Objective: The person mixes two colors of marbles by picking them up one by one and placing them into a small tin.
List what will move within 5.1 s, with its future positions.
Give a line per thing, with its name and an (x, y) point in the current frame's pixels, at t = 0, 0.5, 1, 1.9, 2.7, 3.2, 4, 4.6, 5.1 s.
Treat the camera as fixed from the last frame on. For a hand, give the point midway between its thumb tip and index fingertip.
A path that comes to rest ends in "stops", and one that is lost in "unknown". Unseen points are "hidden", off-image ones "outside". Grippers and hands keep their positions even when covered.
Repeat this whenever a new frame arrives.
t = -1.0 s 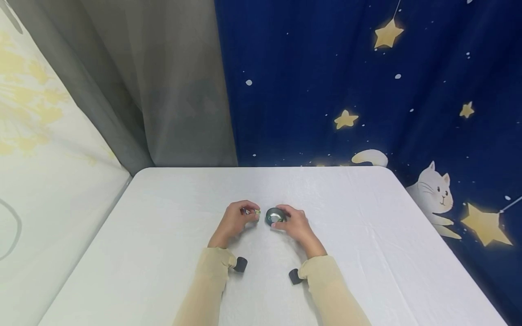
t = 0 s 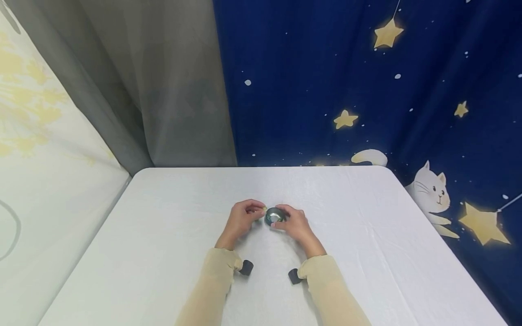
left hand: (260, 210) (264, 209) (265, 208) (254, 204) (239, 207) (241, 216) (242, 220) stops

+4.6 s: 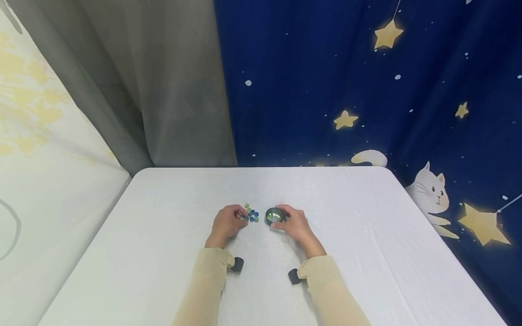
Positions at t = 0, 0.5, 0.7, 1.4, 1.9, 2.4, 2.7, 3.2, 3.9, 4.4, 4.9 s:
blue glass marble: (246, 218) (248, 219) (247, 217) (249, 215) (253, 214) (256, 212) (259, 211) (265, 209) (271, 210) (273, 210) hidden
left hand: (242, 220) (243, 221) (243, 219) (244, 217) (247, 215) (250, 213) (253, 212) (259, 209) (266, 210) (267, 211) (263, 210)

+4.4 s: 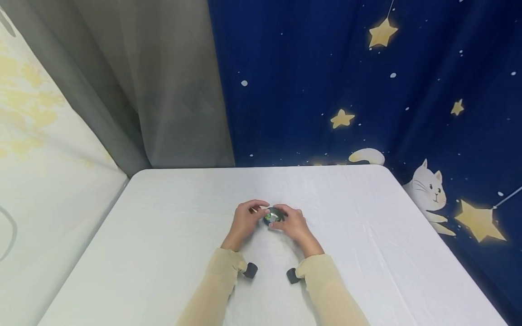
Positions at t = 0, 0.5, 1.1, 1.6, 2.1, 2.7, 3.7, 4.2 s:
left hand: (264, 208) (259, 208) (253, 213) (249, 215) (246, 218) (245, 219) (245, 217) (247, 213)

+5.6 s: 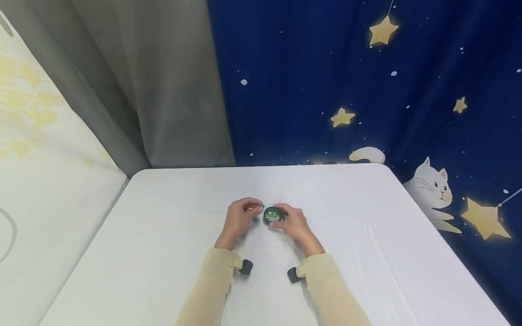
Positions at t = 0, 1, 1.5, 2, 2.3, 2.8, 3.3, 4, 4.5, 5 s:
left hand: (257, 206) (264, 208) (264, 209) (261, 208) (257, 206) (254, 209) (251, 214) (250, 219) (250, 219) (249, 214)

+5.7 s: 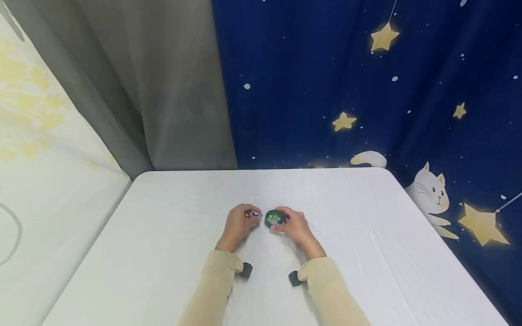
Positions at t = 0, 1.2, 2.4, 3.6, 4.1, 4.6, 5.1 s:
left hand: (256, 216) (265, 212) (261, 210) (253, 217) stops

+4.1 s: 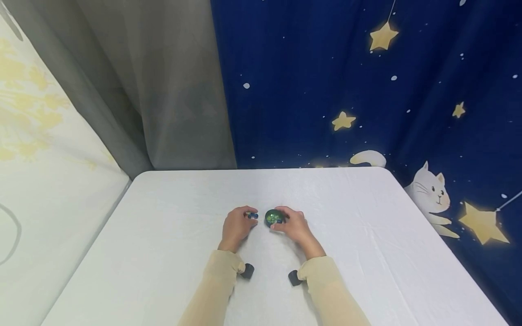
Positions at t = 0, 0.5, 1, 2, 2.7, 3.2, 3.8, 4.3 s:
blue glass marble: (256, 216) (256, 216) (256, 215) (261, 211) (263, 208) (265, 207) (269, 207) (271, 208)
left hand: (252, 217) (252, 217) (251, 217) (255, 211) (258, 208) (259, 207) (262, 207) (265, 208)

